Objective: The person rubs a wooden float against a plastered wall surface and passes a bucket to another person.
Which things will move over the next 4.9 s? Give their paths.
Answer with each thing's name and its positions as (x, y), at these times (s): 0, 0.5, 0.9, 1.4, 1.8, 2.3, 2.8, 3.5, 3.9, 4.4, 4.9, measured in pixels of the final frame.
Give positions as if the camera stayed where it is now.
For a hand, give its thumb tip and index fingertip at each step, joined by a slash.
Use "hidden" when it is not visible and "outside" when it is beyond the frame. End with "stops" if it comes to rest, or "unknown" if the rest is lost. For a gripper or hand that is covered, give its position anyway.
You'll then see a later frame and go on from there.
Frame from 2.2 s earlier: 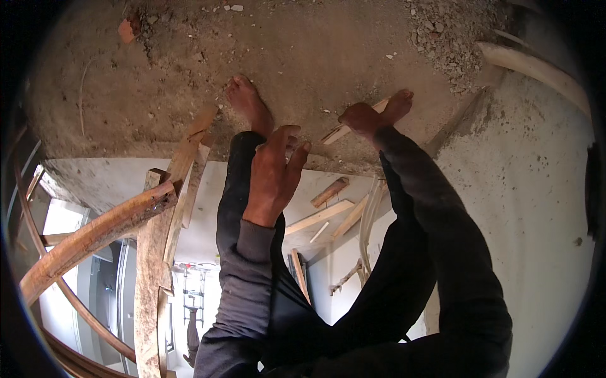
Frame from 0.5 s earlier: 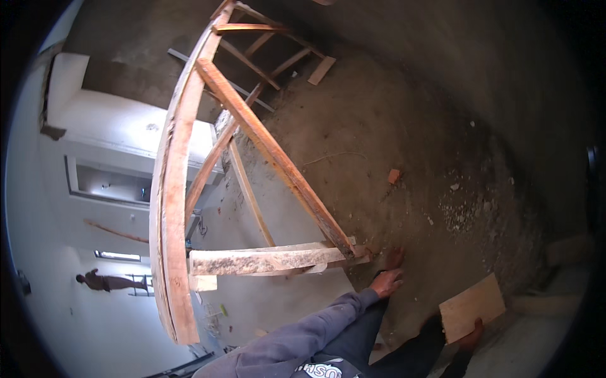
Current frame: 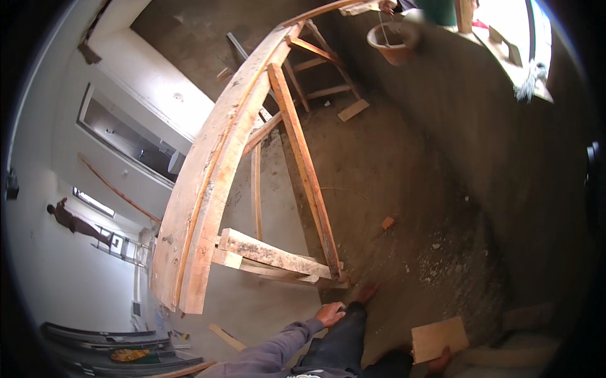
small plywood board: (439, 339) (455, 340) (453, 339) (461, 342) (458, 344) (467, 328) (439, 314) hidden hidden hidden (434, 248)
small orange bucket: (394, 43) (394, 43) (394, 43) (394, 43) (394, 43) (394, 43) (394, 43) (377, 36) (363, 69) (360, 96) (365, 96)
left hand: (345, 314)/(344, 307) (305, 346)/(303, 345) (302, 361)/(301, 360) (332, 304)/(334, 301) (359, 204)/(360, 200) (352, 71)/(351, 72) (380, 18)/(387, 27) (360, 11)/(364, 16) (357, 48)/(356, 54) (355, 77)/(353, 82) (361, 76)/(359, 82)
right hand: (450, 347)/(443, 339) (464, 345)/(459, 338) (460, 345)/(460, 336) (460, 351)/(466, 348) (460, 346)/(465, 344) (467, 332)/(477, 329) (433, 320)/(442, 327) (445, 211)/(452, 218) (461, 211)/(467, 218) (453, 227)/(457, 235) (426, 252)/(429, 259)

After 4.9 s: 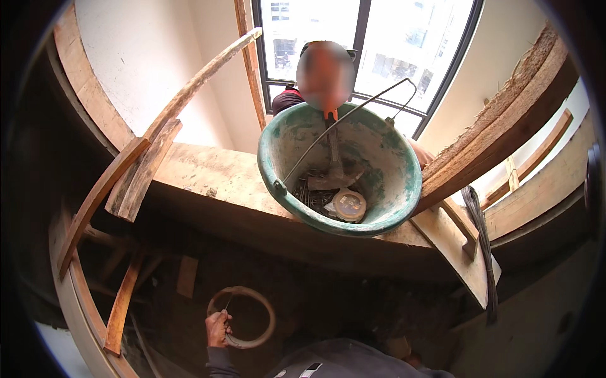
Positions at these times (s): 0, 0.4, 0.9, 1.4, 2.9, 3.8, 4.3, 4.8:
small plywood board: (400, 348) (404, 345) (421, 351) (439, 341) (393, 353) (433, 330) (410, 357) outside
small orange bucket: (241, 318) (241, 309) (248, 325) (264, 316) (259, 315) stops
wooden plastering float: (459, 241) (459, 241) (459, 241) (459, 241) (459, 241) (438, 253) (430, 260) (414, 269)
left hand: (224, 310)/(229, 319) (230, 306)/(234, 312) (244, 326)/(242, 327) (274, 322)/(263, 321) (384, 89)/(385, 98) (421, 283)/(420, 283) (411, 302)/(411, 298) (393, 318)/(394, 316)
right hand: (400, 356)/(403, 355) (413, 363)/(416, 361) (426, 365)/(428, 364) (444, 351)/(447, 348) (396, 351)/(401, 351) (456, 320)/(452, 312) (424, 353)/(424, 345) outside

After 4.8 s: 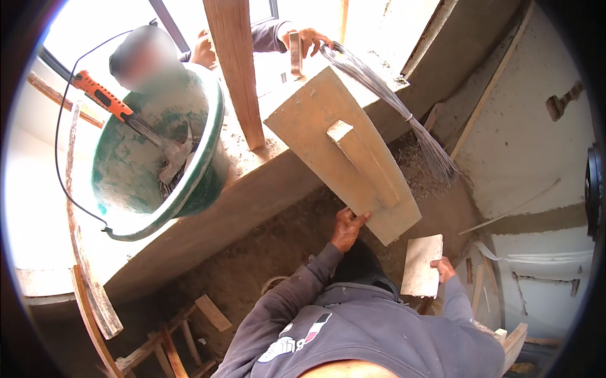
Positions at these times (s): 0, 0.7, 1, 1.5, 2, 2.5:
small plywood board: (422, 266) (427, 250) (426, 225) (442, 218) (449, 221) (440, 222)
wooden plastering float: (346, 156) (366, 197) (330, 226) (271, 274) (247, 272) (239, 259)
left hand: (369, 214)/(369, 210) (329, 224)/(331, 216) (300, 251)/(300, 240) (287, 258)/(285, 255) (280, 250)/(277, 249) (264, 241)/(265, 235)
right hand: (431, 263)/(431, 259) (433, 252)/(432, 247) (434, 227)/(435, 225) (450, 219)/(451, 217) (457, 228)/(456, 228) (449, 225)/(449, 225)

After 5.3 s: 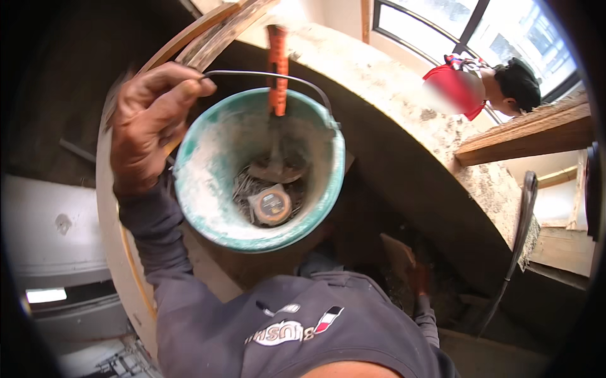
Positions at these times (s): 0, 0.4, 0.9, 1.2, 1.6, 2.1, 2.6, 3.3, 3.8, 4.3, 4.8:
small plywood board: (400, 258) (400, 276) (393, 302) (391, 306) (389, 308) (375, 311) (369, 312) (349, 324) (347, 336) (346, 342) (344, 347)
green bucket with tools: (260, 170) (274, 68) (369, 46) (366, 50) (369, 56) stops
right hand: (406, 270)/(409, 267) (406, 282)/(410, 279) (391, 312)/(398, 310) (389, 315)/(395, 313) (389, 312)/(396, 311) (378, 316)/(383, 316) (371, 321)/(374, 321) (350, 327)/(352, 329) (347, 338)/(347, 339) (345, 345)/(346, 346) (342, 349)/(342, 350)

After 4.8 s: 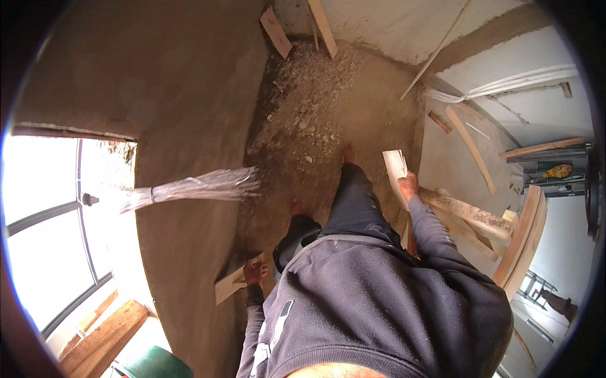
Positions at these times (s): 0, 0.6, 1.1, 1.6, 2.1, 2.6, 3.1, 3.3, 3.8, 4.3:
small plywood board: (397, 177) (404, 154) (423, 121) (419, 82) (388, 57) (347, 93) (330, 104) (315, 93) (319, 100) (306, 178)
left hand: (261, 261)/(260, 259) (303, 228)/(301, 224) (334, 173)/(334, 174) (341, 131)/(335, 133) (377, 128)/(373, 132) (380, 132)/(375, 136) (362, 128)/(359, 133) (357, 122)/(355, 127) (350, 116)/(349, 121) (342, 135)/(341, 140)
right hand: (400, 179)/(401, 176) (410, 161)/(410, 158) (430, 121)/(427, 119) (424, 82)/(418, 78) (390, 56)/(381, 55) (355, 76)/(345, 83) (331, 82)/(323, 92) (315, 74)/(308, 83) (314, 86)/(311, 95) (304, 174)/(307, 182)

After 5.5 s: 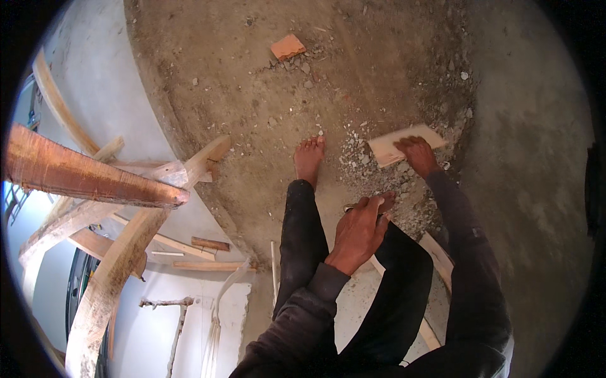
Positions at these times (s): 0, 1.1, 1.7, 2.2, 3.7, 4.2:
small plywood board: (405, 145) (279, 49) (380, 120) (346, 53) (359, 140) (374, 175)
left hand: (389, 216)/(383, 203) (385, 213)/(382, 190) (383, 211)/(380, 187) (386, 210)/(381, 187) (378, 234)/(370, 226) (324, 268)/(317, 261)
right hand: (409, 150)/(397, 139) (280, 53)/(271, 49) (380, 118)/(367, 112) (351, 62)/(337, 52) (370, 146)/(370, 142) (387, 180)/(383, 170)

